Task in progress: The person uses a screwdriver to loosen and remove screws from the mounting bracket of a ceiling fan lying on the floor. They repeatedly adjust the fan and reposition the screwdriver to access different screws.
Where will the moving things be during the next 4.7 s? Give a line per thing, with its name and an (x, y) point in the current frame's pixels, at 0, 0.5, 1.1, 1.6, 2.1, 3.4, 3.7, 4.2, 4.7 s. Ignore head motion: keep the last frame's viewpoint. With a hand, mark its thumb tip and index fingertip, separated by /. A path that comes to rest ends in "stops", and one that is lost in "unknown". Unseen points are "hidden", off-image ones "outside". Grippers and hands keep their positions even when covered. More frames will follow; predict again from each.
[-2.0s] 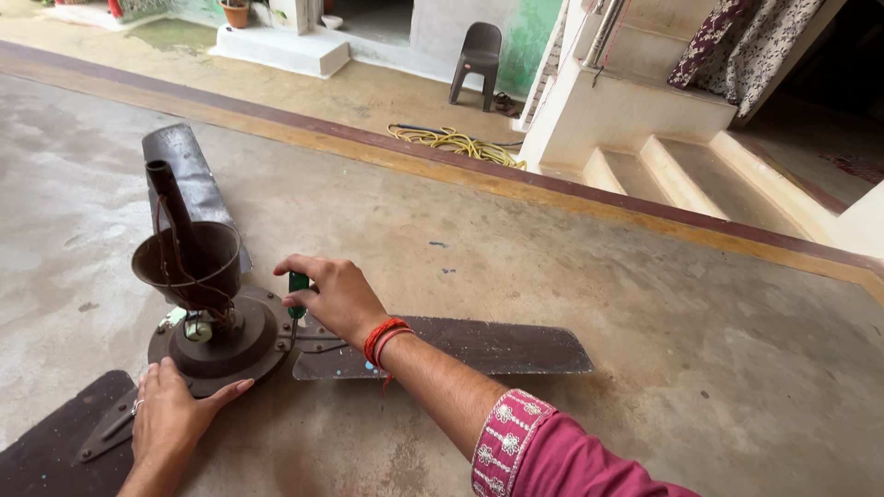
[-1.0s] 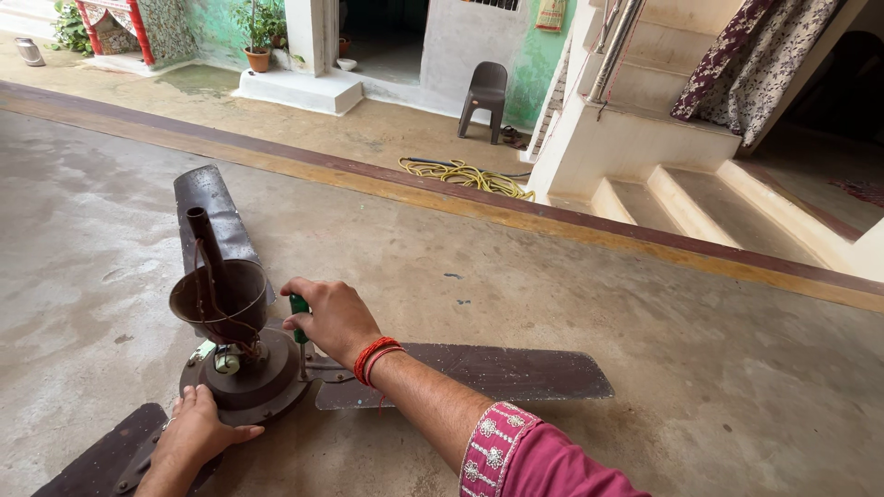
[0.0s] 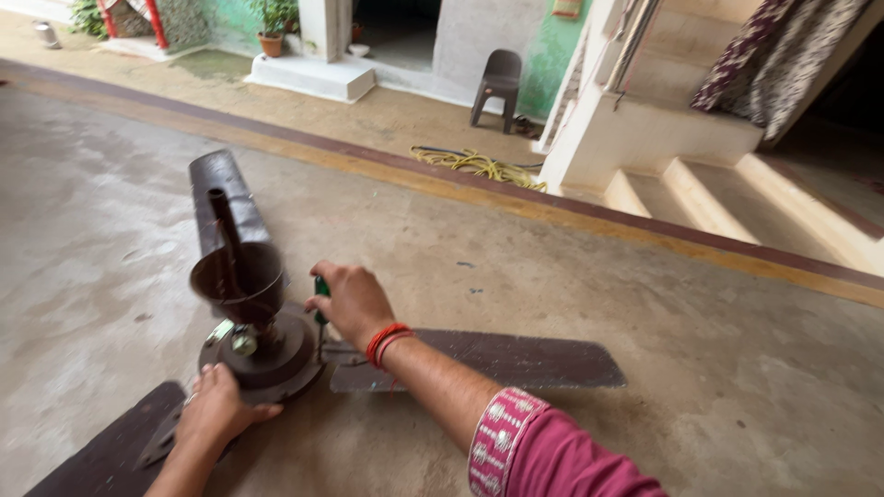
green-handled screwdriver: (322, 315) (321, 327) (324, 325) (321, 322) (329, 321) (339, 327) (336, 327) (332, 327) (329, 325)
left hand: (279, 414)/(216, 365) (288, 388)/(214, 352) (291, 393)/(218, 350) stops
right hand: (299, 306)/(314, 278) (294, 301)/(320, 296) (296, 314)/(327, 282) (307, 307)/(319, 279) (313, 285)/(332, 290) (344, 298)/(332, 288) (340, 298)/(333, 293) (331, 295)/(327, 289) (329, 296)/(318, 291)

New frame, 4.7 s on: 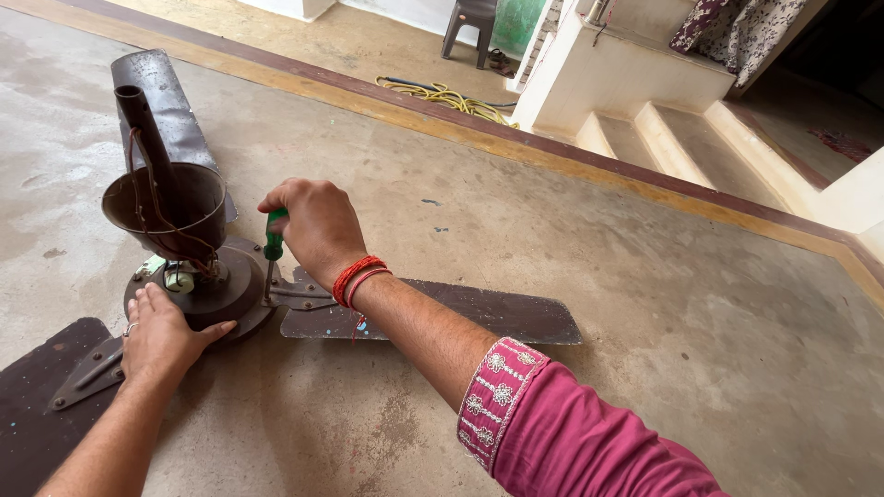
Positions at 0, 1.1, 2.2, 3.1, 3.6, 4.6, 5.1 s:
green-handled screwdriver: (274, 250) (264, 250) (264, 250) (261, 249) (265, 247) (254, 253) (255, 248)
right hand: (273, 218)/(260, 211) (263, 222)/(254, 201) (235, 225)/(250, 211) (238, 216)/(246, 207) (252, 215)/(259, 205) (222, 221)/(235, 210) (256, 213)/(234, 204)

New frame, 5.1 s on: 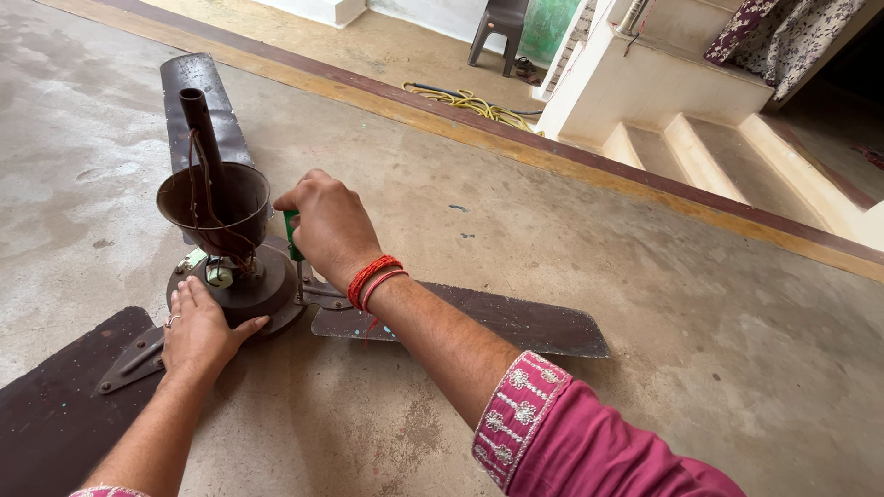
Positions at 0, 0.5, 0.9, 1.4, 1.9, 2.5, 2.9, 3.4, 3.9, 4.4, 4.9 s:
green-handled screwdriver: (296, 251) (307, 251) (322, 244) (321, 252) (294, 254) (297, 259) (295, 257) (303, 256) stops
left hand: (268, 324)/(189, 276) (265, 323)/(190, 276) (269, 318)/(197, 284) (273, 321)/(206, 292) (274, 314)/(192, 281) (278, 311)/(187, 280) (297, 281)/(270, 272) (306, 238)/(302, 221) (312, 239)/(303, 204) (318, 239)/(303, 220) (310, 251)/(303, 232)
right hand: (299, 217)/(279, 208) (286, 213)/(290, 204) (329, 211)/(322, 199) (317, 217)/(323, 214) (298, 220)/(291, 211) (275, 220)/(298, 216) (294, 221)/(276, 216) (307, 221)/(288, 210) (299, 218)/(311, 220) (295, 232)/(331, 220) (310, 231)/(305, 205)

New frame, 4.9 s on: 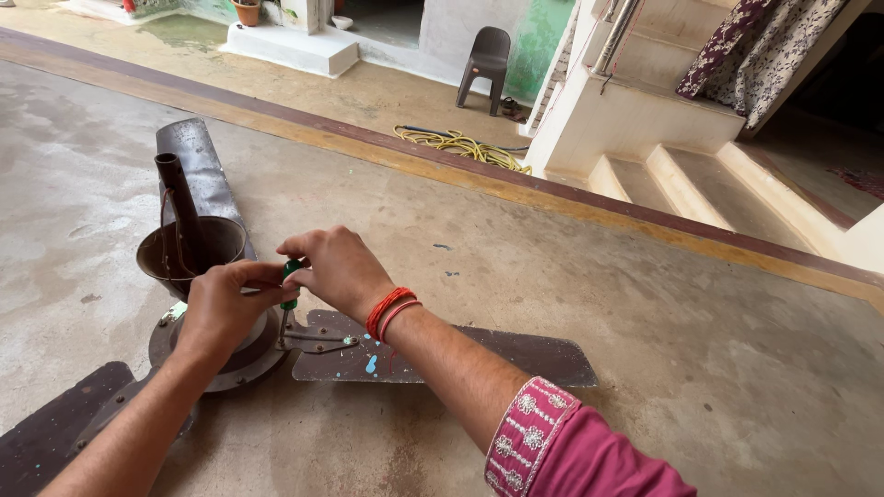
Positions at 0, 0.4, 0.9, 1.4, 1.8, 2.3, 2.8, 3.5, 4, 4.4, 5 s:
green-handled screwdriver: (289, 300) (292, 298) (288, 293) (289, 294) (285, 305) (299, 304) (300, 316) (318, 325) (349, 313) (356, 311) (356, 303)
left hand: (290, 294)/(283, 277) (298, 296)/(287, 266) (303, 299)/(291, 275) (303, 301)/(290, 280) (297, 298)/(292, 274) (291, 318)/(274, 295) (255, 388)/(228, 354) (288, 381)/(281, 334) (291, 366)/(291, 330) (291, 357)/(289, 343) (291, 356)/(287, 355)
right hand: (287, 276)/(282, 252) (298, 270)/(286, 264) (275, 272)/(281, 265) (279, 275)/(289, 270) (294, 279)/(275, 269) (296, 288)/(296, 267) (320, 289)/(328, 277) (340, 302)/(350, 294) (379, 292)/(385, 285) (390, 288)/(393, 284) (395, 283)/(397, 284)

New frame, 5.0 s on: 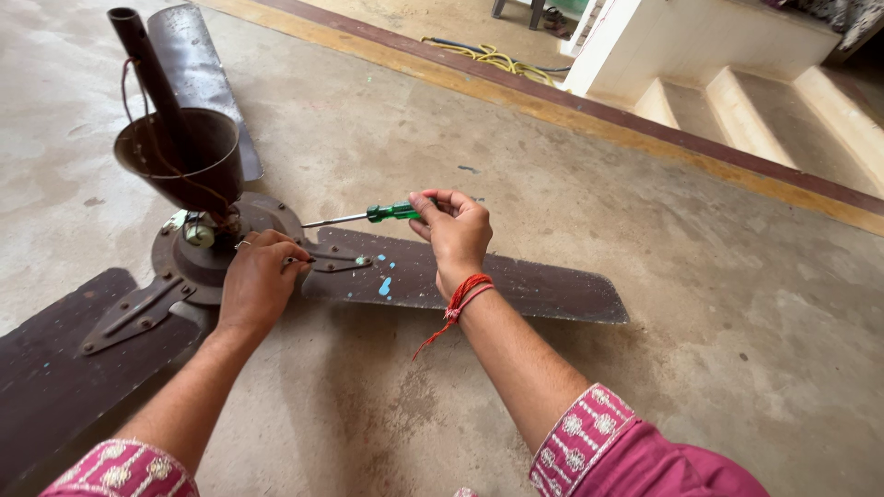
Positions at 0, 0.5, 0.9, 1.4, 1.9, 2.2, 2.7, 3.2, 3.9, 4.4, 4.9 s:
green-handled screwdriver: (374, 214) (327, 266) (313, 341) (308, 360) (313, 353) (314, 348) (319, 346) (325, 346) (319, 320) (260, 299) (276, 299)
small dark screw: (307, 260) (290, 336) (277, 367) (285, 371) (287, 370) (289, 360) (289, 353) (292, 353) (281, 356) stops
left hand: (307, 265)/(303, 264) (287, 343)/(285, 337) (274, 377)/(270, 369) (279, 381)/(278, 373) (280, 375)/(281, 369) (280, 366)/(280, 361) (282, 358)/(283, 353) (285, 358)/(285, 352) (175, 354)/(158, 351) (73, 350)/(31, 324) (138, 273)/(106, 207)
right hand: (416, 195)/(418, 196) (384, 247)/(388, 249) (372, 334)/(377, 340) (363, 352)/(368, 358) (368, 346)/(372, 354) (367, 340)/(371, 348) (371, 339)/(375, 346) (376, 339)/(380, 347) (371, 316)/(382, 321) (342, 280)/(358, 283) (367, 254)/(397, 257)

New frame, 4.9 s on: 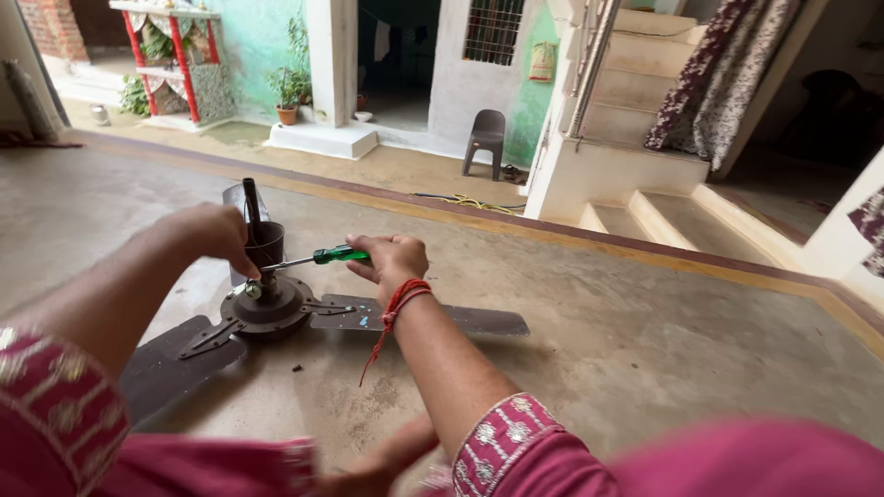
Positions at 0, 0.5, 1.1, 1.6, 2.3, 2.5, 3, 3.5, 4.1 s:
green-handled screwdriver: (320, 257) (334, 250) (334, 229) (347, 231) (331, 250) (326, 248) stops
left hand: (252, 280)/(236, 257) (249, 261)/(245, 238) (286, 257)/(267, 250) (306, 309)/(282, 298) (289, 304)/(273, 305) (276, 314)/(248, 322) (291, 302)/(261, 309) (305, 308)/(291, 310) (301, 313)/(291, 303)
right hand: (352, 239)/(364, 243) (354, 231)/(364, 234) (348, 204)/(347, 207) (352, 220)/(351, 214) (330, 235)/(325, 227) (325, 237)/(320, 227) stops

